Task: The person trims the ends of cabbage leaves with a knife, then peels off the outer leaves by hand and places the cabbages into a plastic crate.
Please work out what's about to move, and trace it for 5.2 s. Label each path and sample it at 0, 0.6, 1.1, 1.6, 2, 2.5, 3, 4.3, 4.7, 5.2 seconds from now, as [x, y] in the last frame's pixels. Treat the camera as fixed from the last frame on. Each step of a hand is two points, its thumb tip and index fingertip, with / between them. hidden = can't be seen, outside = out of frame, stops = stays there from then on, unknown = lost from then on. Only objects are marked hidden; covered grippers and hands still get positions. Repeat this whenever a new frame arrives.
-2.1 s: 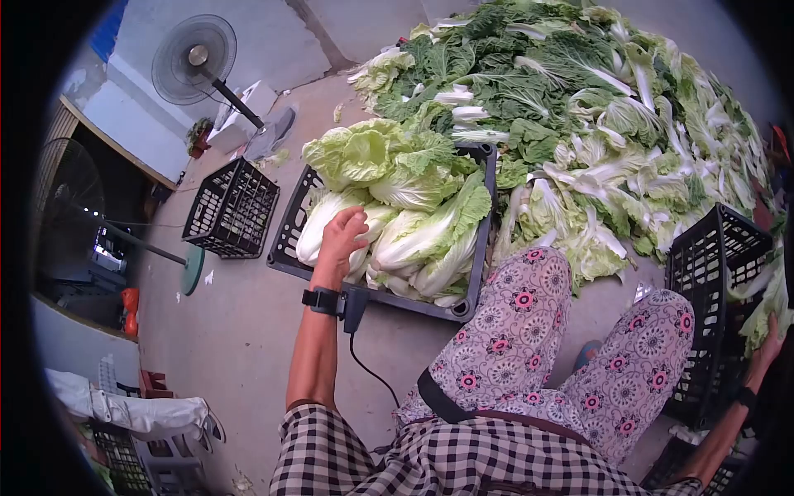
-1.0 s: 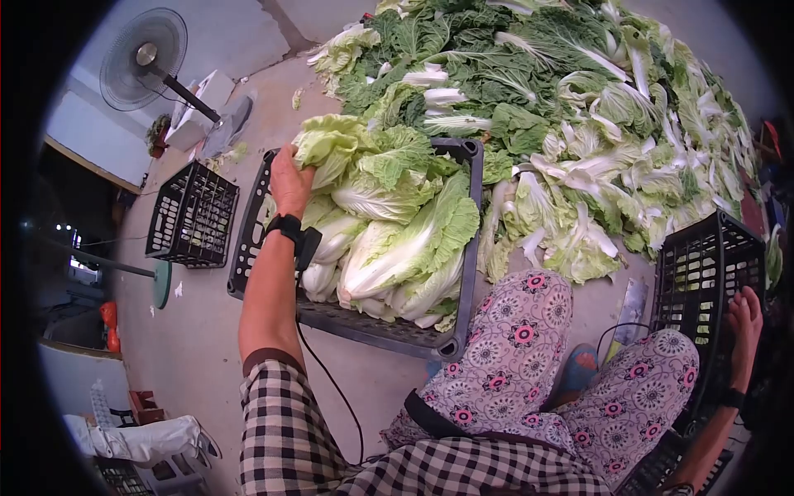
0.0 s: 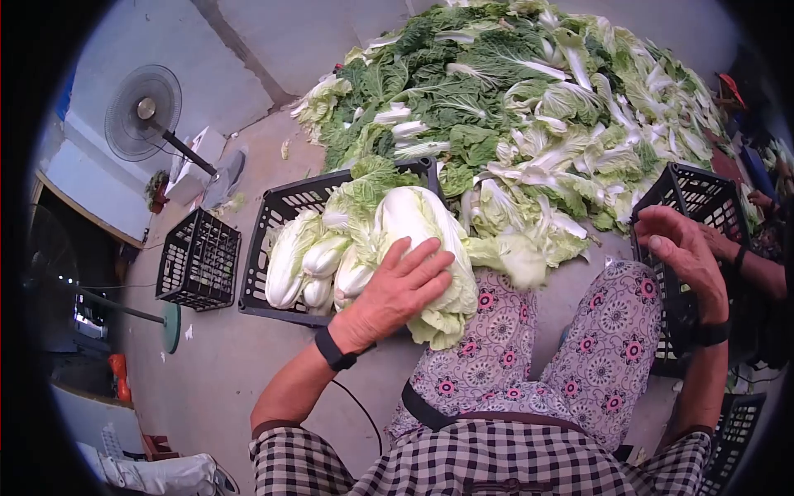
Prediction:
large leafy napa cabbage: [424, 258] [412, 262] [463, 185] [592, 235] [597, 216] [772, 200] [727, 264] hidden hidden [728, 210]
left hand: [425, 291]/[442, 277] [393, 226]/[408, 224] [457, 261]/[392, 140] [572, 296]/[523, 180] [577, 284]/[527, 186] [510, 283]/[513, 249] [434, 254]/[437, 234] [337, 203]/[349, 213] [329, 189]/[352, 191] [329, 202]/[323, 200]
right hand: [653, 240]/[643, 219] [645, 239]/[635, 217] [618, 263]/[619, 147] [612, 329]/[613, 172] [592, 293]/[607, 183] unknown

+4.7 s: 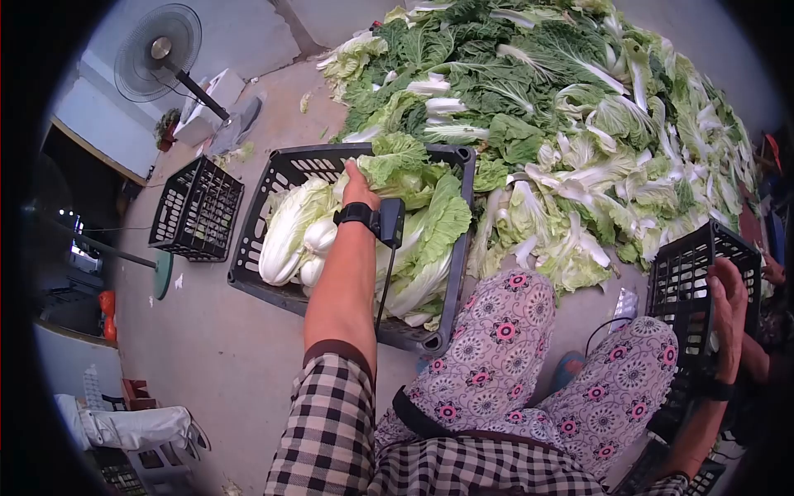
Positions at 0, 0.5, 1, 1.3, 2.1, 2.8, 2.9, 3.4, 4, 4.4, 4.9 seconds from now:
napa cabbage with green leaves: [391, 174] [376, 178] [379, 106] [663, 212] [560, 260] [615, 260] [630, 248] [790, 275] [741, 297] [724, 298] hidden
left hand: [347, 159]/[372, 164] [345, 176]/[338, 171] [411, 146]/[282, 109] [623, 311]/[671, 189] [559, 311]/[572, 194] [607, 359]/[578, 151] [620, 369]/[585, 165] [477, 294]/[470, 237] [437, 303]/[437, 267] [440, 302]/[433, 268] [364, 281]/[355, 247]
right hand: [714, 278]/[718, 261] [704, 303]/[705, 284] [694, 288]/[714, 220] [674, 279]/[686, 179] [754, 231]/[755, 206] [630, 392]/[633, 237] [619, 337]/[635, 241] unknown

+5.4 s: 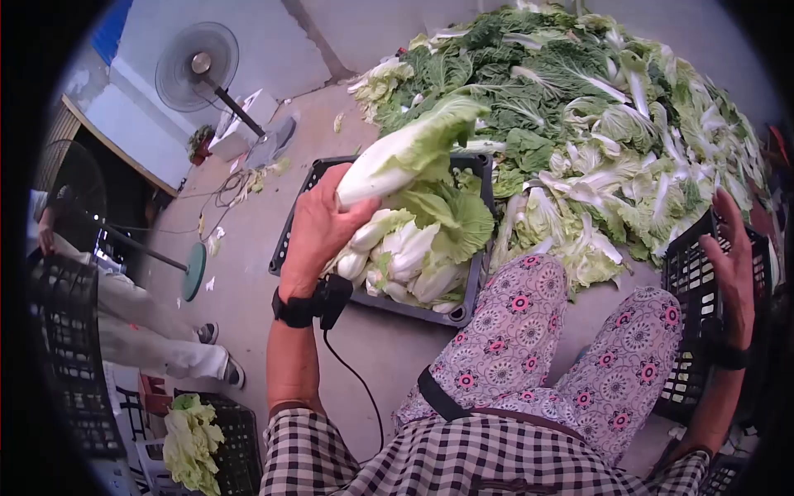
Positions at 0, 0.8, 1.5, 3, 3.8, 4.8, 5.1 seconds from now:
long slender napa cabbage: [403, 151] [772, 274] hidden hidden hidden hidden hidden
small napa cabbage: [376, 228] [376, 228] [380, 202] [710, 179] [734, 300] [721, 309] [721, 309]
broad white napa cabbage: [409, 248] [409, 248] [409, 248] [409, 248] [409, 248] [421, 234] [416, 210]
left hand: [376, 203]/[359, 173] [378, 215]/[370, 193] [367, 229]/[355, 208] [447, 224]/[442, 201] [395, 258]/[387, 233] [410, 266]/[399, 231] [391, 212]/[377, 189]

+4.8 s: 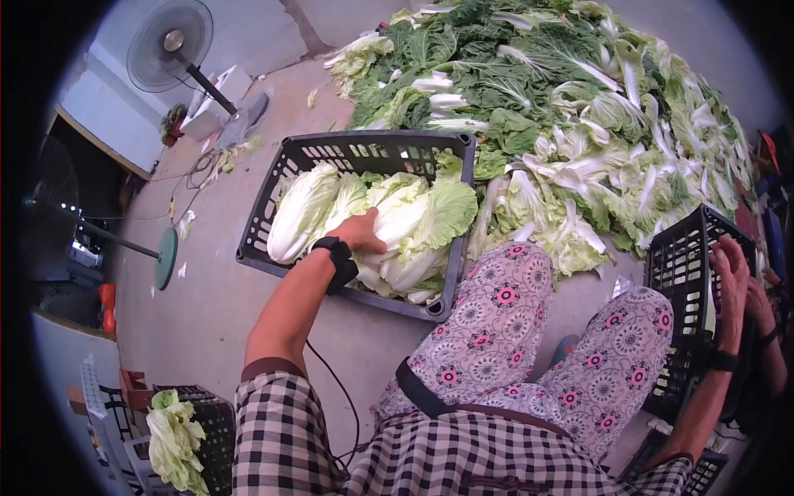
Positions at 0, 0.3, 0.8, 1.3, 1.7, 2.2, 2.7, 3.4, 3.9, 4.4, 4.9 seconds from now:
broad white napa cabbage: [397, 217] [392, 192] [401, 192] [516, 109] [658, 195] [766, 223] [738, 305] [787, 263] stops
pale oblong napa cabbage: [301, 212] [301, 212] [301, 212] [301, 212] [301, 212] [301, 212] [301, 212] [302, 210] [308, 206] [341, 155] [635, 191]
left hand: [385, 252]/[374, 214] [366, 194]/[351, 168] [368, 209]/[361, 181] [426, 95]/[433, 26] [670, 256]/[688, 51] [453, 216]/[454, 184] [383, 234]/[380, 216] [285, 236]/[263, 223] [293, 232]/[272, 220] [305, 175]/[296, 124] [647, 300]/[730, 279]
right hand: [721, 251]/[721, 238] [718, 258]/[718, 244] [720, 264]/[720, 251] [648, 259]/[694, 158] [629, 257]/[681, 172] unknown

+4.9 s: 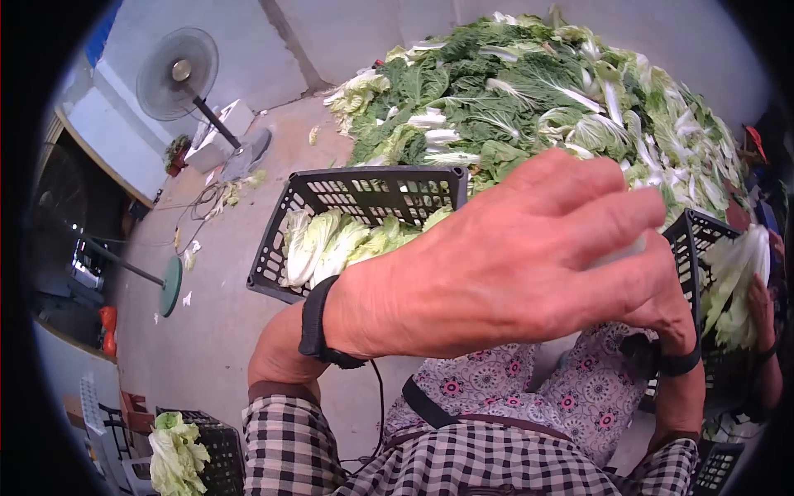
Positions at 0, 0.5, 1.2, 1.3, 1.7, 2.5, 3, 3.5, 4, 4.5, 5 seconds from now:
pale oblong napa cabbage: [583, 200] [760, 242] [723, 281] [722, 279] [711, 294] stops
narrow napa cabbage: [339, 252] [339, 252] [339, 252] [339, 252] [339, 252] [339, 252] [339, 252] [341, 243] [404, 175] [678, 228] [743, 282]
left hand: [595, 278]/[658, 246] [390, 238]/[396, 209] [355, 276]/[355, 272] [355, 276]/[354, 273] [336, 259]/[334, 252] [301, 265]/[303, 255] [305, 261]/[304, 266] [329, 264]/[320, 251] [334, 205]/[350, 200] [528, 265]/[533, 264] [458, 257]/[463, 257]
right hand: [584, 315]/[595, 201] [758, 260]/[773, 245] [717, 285]/[741, 273] [716, 280]/[738, 269] [713, 265]/[717, 255] [628, 319]/[626, 286] [614, 309]/[618, 284] [627, 315]/[627, 286] [613, 310]/[646, 230] [665, 267]/[704, 213] [739, 288]/[757, 273]

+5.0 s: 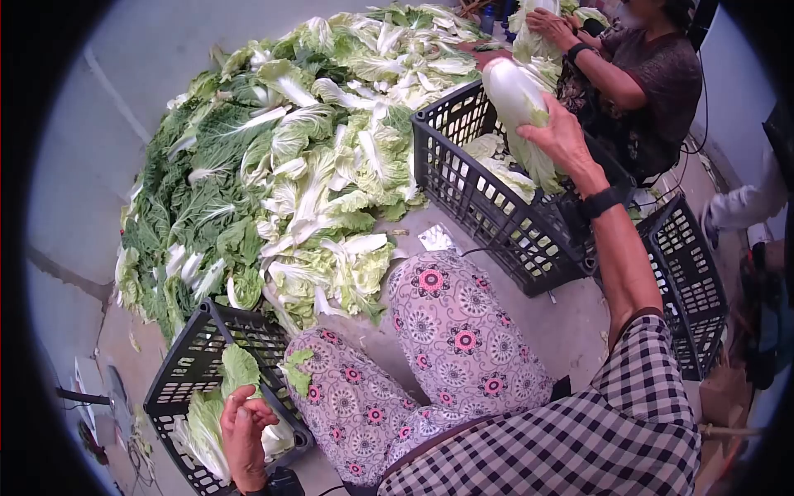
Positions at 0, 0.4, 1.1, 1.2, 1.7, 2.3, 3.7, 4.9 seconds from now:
narrow napa cabbage: [524, 118] [506, 161] hidden hidden hidden hidden [428, 54] hidden
plump white napa cabbage: [264, 424] [264, 424] [264, 424] [264, 424] [265, 412] [195, 409] [264, 367] [552, 124]
left hand: [239, 403]/[249, 389] [247, 401]/[254, 388] [185, 419]/[184, 411] [189, 422]/[189, 416] [288, 430]/[257, 401] [173, 412]/[182, 399] [301, 383]/[266, 339] [182, 407]/[184, 395]
right hand: [522, 131]/[533, 95] [504, 147]/[513, 118] [380, 336]/[368, 293] [378, 340]/[367, 295] [381, 343]/[369, 296] [384, 336]/[367, 294] [366, 432]/[264, 293] [578, 116]/[581, 95]

